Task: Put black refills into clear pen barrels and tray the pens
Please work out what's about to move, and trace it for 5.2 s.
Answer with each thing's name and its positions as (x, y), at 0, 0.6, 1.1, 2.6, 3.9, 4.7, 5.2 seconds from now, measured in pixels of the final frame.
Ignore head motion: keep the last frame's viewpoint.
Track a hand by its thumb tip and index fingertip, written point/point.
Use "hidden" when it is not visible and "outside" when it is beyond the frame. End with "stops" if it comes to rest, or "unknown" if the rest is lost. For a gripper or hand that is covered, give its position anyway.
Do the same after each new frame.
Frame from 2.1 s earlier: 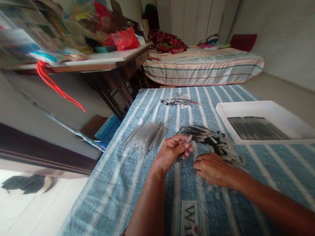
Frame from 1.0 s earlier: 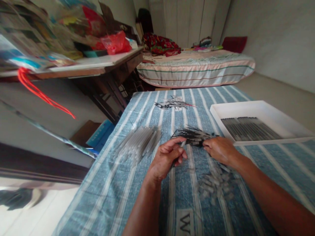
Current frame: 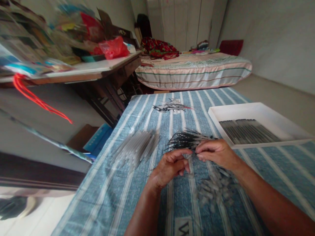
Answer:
clear pen barrel: (181, 157) (182, 160) (183, 162) (184, 162) (186, 162) (174, 149) (169, 153)
black pen refill: (194, 152) (192, 157) (191, 159) (190, 161) (189, 161) hidden hidden
left hand: (189, 162)/(194, 153) (192, 165)/(196, 157) (192, 166)/(196, 167) (192, 167)/(195, 168) (191, 166)/(195, 166) (180, 151)/(177, 160) (172, 144)/(171, 149)
right hand: (198, 156)/(197, 155) (196, 157)/(195, 158) (194, 158)/(193, 161) (192, 158)/(198, 164) (191, 155)/(200, 164) (191, 182)/(194, 180) (186, 172)/(193, 171)

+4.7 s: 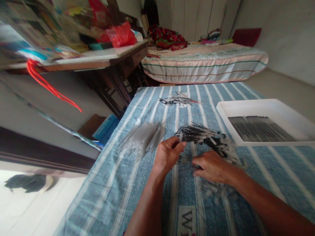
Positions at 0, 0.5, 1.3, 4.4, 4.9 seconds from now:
left hand: (186, 143)/(183, 151) (179, 136)/(177, 141) (182, 137)/(181, 141) unknown
right hand: (195, 173)/(198, 172) (191, 164)/(198, 163) (190, 158)/(194, 160) (210, 130)/(212, 135) (197, 143)/(199, 145)

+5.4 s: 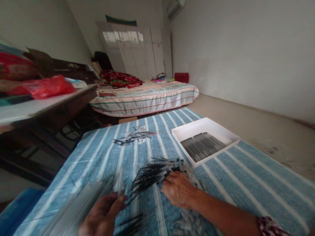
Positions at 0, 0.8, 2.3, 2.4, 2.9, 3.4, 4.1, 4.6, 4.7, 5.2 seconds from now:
clear pen barrel: (120, 190) (125, 194) (107, 207) (108, 209) (124, 213) (134, 211) (132, 207) (132, 205) (134, 205) (144, 207)
left hand: (126, 196)/(122, 195) (132, 201)/(130, 199) (114, 204)/(116, 201) (113, 204)/(117, 199) (131, 208)/(138, 205) (139, 211)/(146, 205) (134, 208)/(142, 201) (134, 207)/(141, 198) (136, 207)/(143, 199) (148, 210)/(154, 207)
right hand: (163, 191)/(167, 191) (170, 181)/(174, 185) (158, 191)/(159, 194) (158, 190)/(159, 193) (153, 183)/(155, 184) (153, 184)/(156, 186) (150, 191)/(147, 188) (168, 188)/(168, 186) (168, 187)/(168, 184) (164, 193)/(164, 193)

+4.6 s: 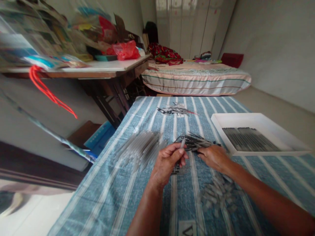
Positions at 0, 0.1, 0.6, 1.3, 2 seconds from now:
clear pen barrel: (181, 148) (182, 149) (187, 154) (195, 161) (194, 164)
black pen refill: hidden hidden (197, 150) (202, 155) (200, 161)
left hand: (184, 150)/(187, 147) (185, 150)/(188, 149) (192, 157)/(194, 158) (199, 164)/(201, 168) (199, 167)/(197, 177)
right hand: (199, 154)/(198, 153) (199, 153)/(198, 152) (200, 154)/(199, 155) (204, 158)/(201, 157) (203, 160)/(200, 163)

